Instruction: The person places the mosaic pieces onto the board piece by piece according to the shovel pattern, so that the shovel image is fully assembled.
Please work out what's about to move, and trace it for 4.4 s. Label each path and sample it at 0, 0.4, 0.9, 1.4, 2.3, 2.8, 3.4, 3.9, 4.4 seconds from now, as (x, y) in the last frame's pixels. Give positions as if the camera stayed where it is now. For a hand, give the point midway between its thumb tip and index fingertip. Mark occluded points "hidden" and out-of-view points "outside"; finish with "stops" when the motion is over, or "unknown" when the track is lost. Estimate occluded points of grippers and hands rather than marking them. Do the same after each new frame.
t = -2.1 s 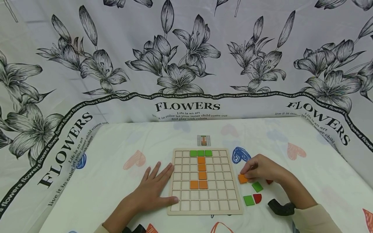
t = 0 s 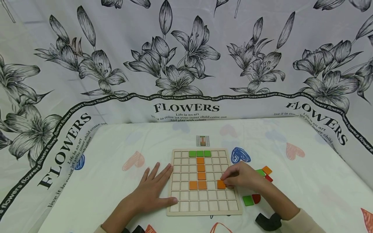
orange square tile: (221, 184) (218, 185) (215, 185) (213, 185) stops
right hand: (218, 183) (215, 183) (213, 182) (212, 182) (206, 190) (213, 185) (247, 174) (255, 175) (253, 175)

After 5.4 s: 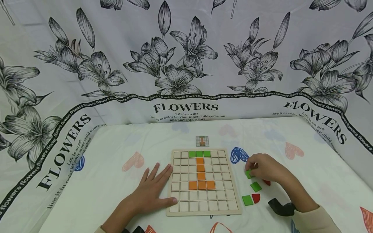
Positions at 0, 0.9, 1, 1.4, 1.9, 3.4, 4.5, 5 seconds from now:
green square tile: (249, 174) (245, 175) (243, 175) (236, 178) (228, 182) (205, 188) (195, 191) (192, 195)
right hand: (245, 174) (241, 174) (239, 174) (233, 176) (225, 179) (201, 186) (190, 190) (189, 195)

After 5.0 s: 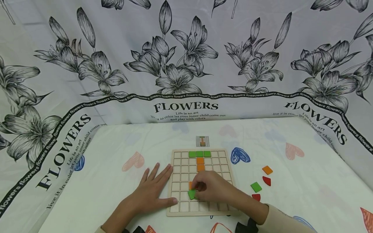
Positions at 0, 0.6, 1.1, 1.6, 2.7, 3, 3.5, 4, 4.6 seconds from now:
orange square tile: (268, 170) (268, 170) (268, 170) (268, 170) (266, 170) (262, 170) (255, 170) (246, 173) (233, 181)
right hand: (189, 195) (189, 199) (197, 204) (226, 191) (262, 173) (259, 173) (251, 173) (242, 176) (228, 185)

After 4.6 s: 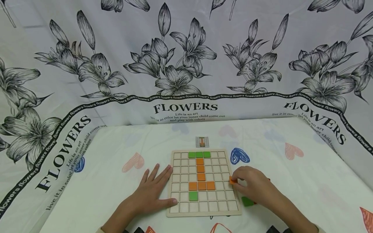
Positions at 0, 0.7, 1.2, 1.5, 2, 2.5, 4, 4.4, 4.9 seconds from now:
orange square tile: (233, 181) (220, 189) (212, 192) (208, 195) (205, 197) stops
right hand: (228, 185) (215, 193) (207, 197) (204, 199) (199, 201) (198, 202) (228, 202) (249, 193) (252, 191)

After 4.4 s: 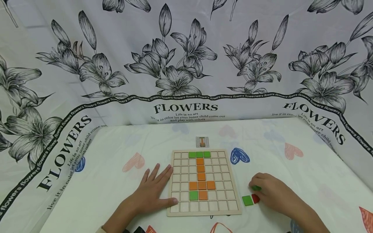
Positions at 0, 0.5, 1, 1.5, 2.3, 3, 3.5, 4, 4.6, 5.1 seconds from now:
green square tile: (256, 188) (256, 188) (253, 188) (251, 187) (244, 190) (234, 193) (227, 194) (219, 195) (212, 197) (211, 196)
right hand: (248, 193) (251, 191) (250, 191) (248, 191) (240, 194) (229, 197) (222, 198) (214, 200) (207, 202) (206, 200)

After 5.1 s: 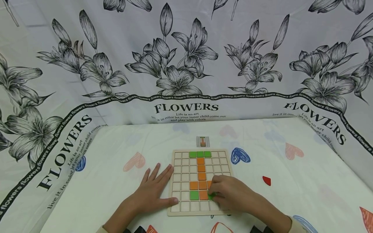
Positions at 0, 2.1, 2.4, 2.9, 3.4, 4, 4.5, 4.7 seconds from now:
red quarter-circle tile: (267, 181) (265, 179) (259, 179) (246, 182) (231, 185) (220, 189) (213, 194) (210, 195)
right hand: (207, 200) (260, 183) (254, 183) (241, 187) (226, 189) (215, 193) (209, 198) (207, 200)

